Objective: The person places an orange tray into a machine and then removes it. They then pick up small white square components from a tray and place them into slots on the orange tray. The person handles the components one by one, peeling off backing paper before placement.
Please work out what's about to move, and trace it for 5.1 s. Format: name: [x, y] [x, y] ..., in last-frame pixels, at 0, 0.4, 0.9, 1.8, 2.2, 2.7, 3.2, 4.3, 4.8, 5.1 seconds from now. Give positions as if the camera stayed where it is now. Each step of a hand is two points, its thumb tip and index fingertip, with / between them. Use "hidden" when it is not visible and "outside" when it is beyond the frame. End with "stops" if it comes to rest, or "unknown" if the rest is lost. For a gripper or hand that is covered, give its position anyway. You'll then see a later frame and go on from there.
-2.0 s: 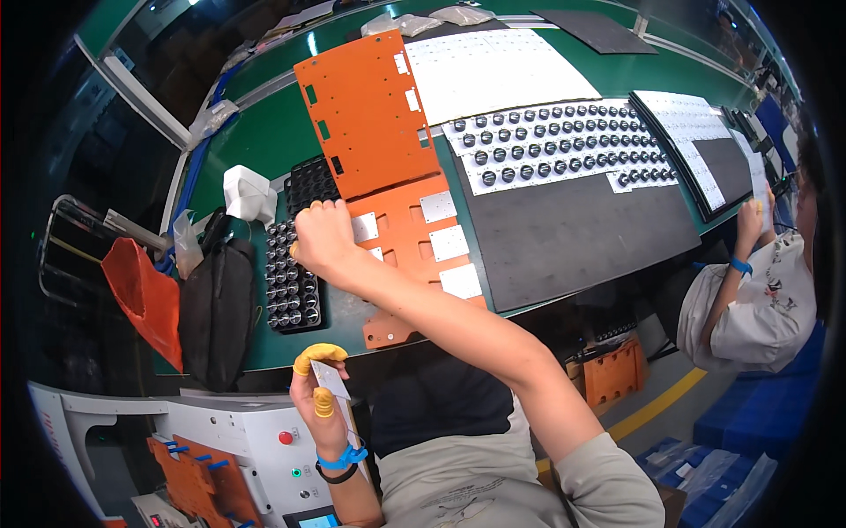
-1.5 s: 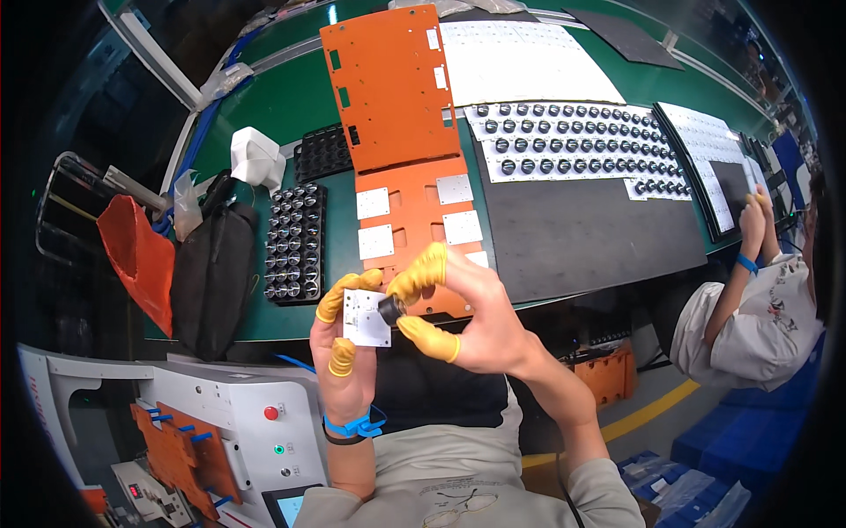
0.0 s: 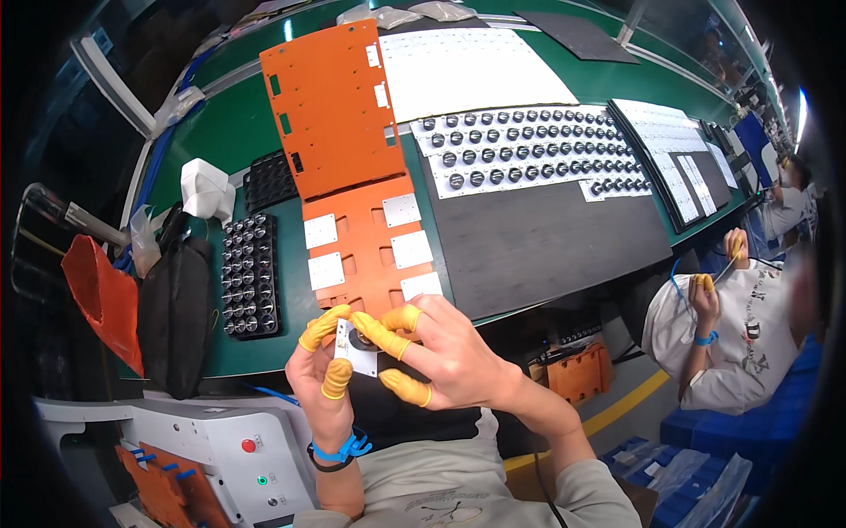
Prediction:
small white square board: [356, 347] [360, 341] [397, 335] [346, 316] [332, 314] [340, 312] [338, 314] hidden hidden hidden
left hand: [343, 366]/[335, 308] [346, 355]/[338, 307] [398, 366]/[367, 309] [339, 314]/[334, 325] [322, 311]/[309, 324] [332, 312]/[319, 333] [335, 312]/[323, 333] [317, 322]/[314, 329] [302, 302]/[308, 340] [312, 305]/[312, 339]
right hand: [383, 379]/[368, 325] [375, 368]/[367, 316] [400, 336]/[398, 300] [414, 332]/[404, 297] [427, 322]/[417, 293] [419, 323]/[410, 295] [397, 281]/[389, 252] [428, 315]/[394, 291] [424, 332]/[391, 296] [406, 348]/[390, 303]

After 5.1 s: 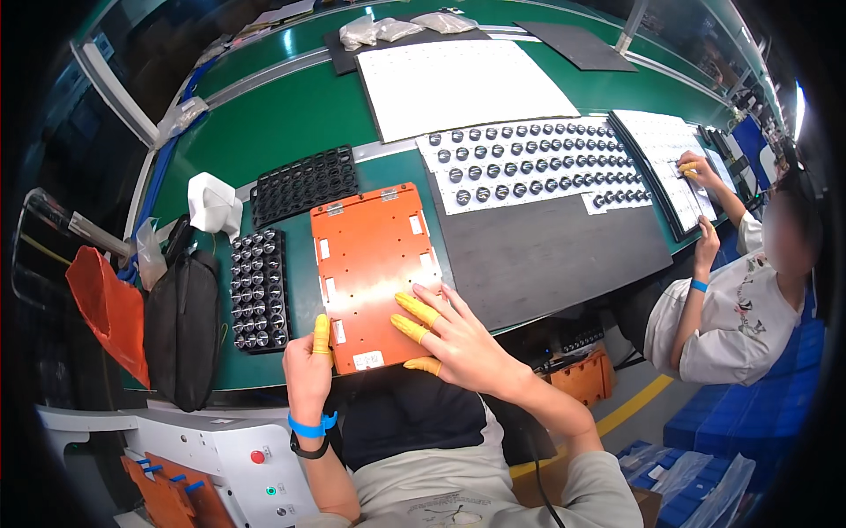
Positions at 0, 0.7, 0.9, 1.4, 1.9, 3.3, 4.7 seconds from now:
orange hinged tray: [379, 275] [378, 276] [380, 277] [379, 277] [380, 278] [173, 396] [156, 501]
left hand: [321, 320]/[321, 353] [339, 331]/[333, 346] [341, 333]/[335, 349] [356, 341]/[343, 351] [363, 347]/[348, 343] [219, 521]/[199, 494] outside
right hand: [415, 361]/[399, 318] [413, 354]/[389, 310] [412, 350]/[385, 307] [415, 344]/[386, 305] [417, 341]/[390, 302] [421, 383]/[435, 317] [439, 337]/[429, 295]

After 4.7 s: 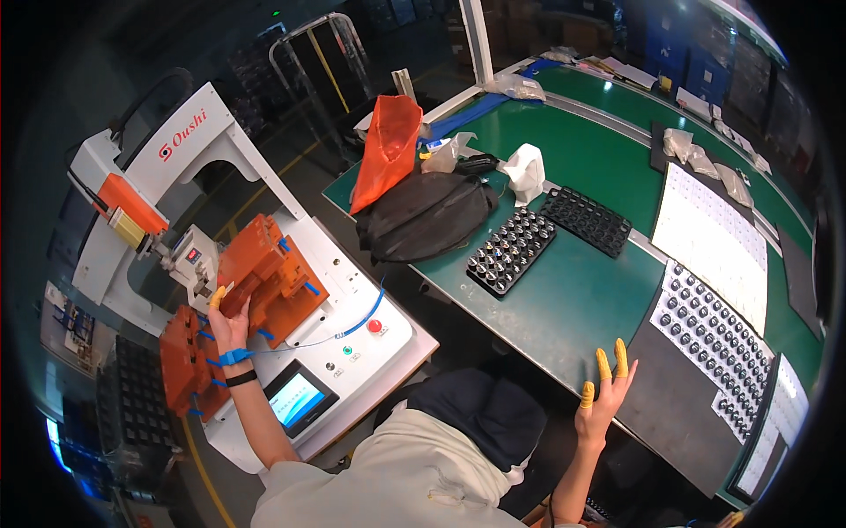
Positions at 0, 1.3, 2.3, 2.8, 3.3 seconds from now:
left hand: [213, 292]/[219, 281] [315, 236]/[288, 212] [345, 275]/[309, 245] unknown
right hand: [585, 378]/[600, 353] [572, 376]/[589, 356] [569, 364]/[584, 354] stops

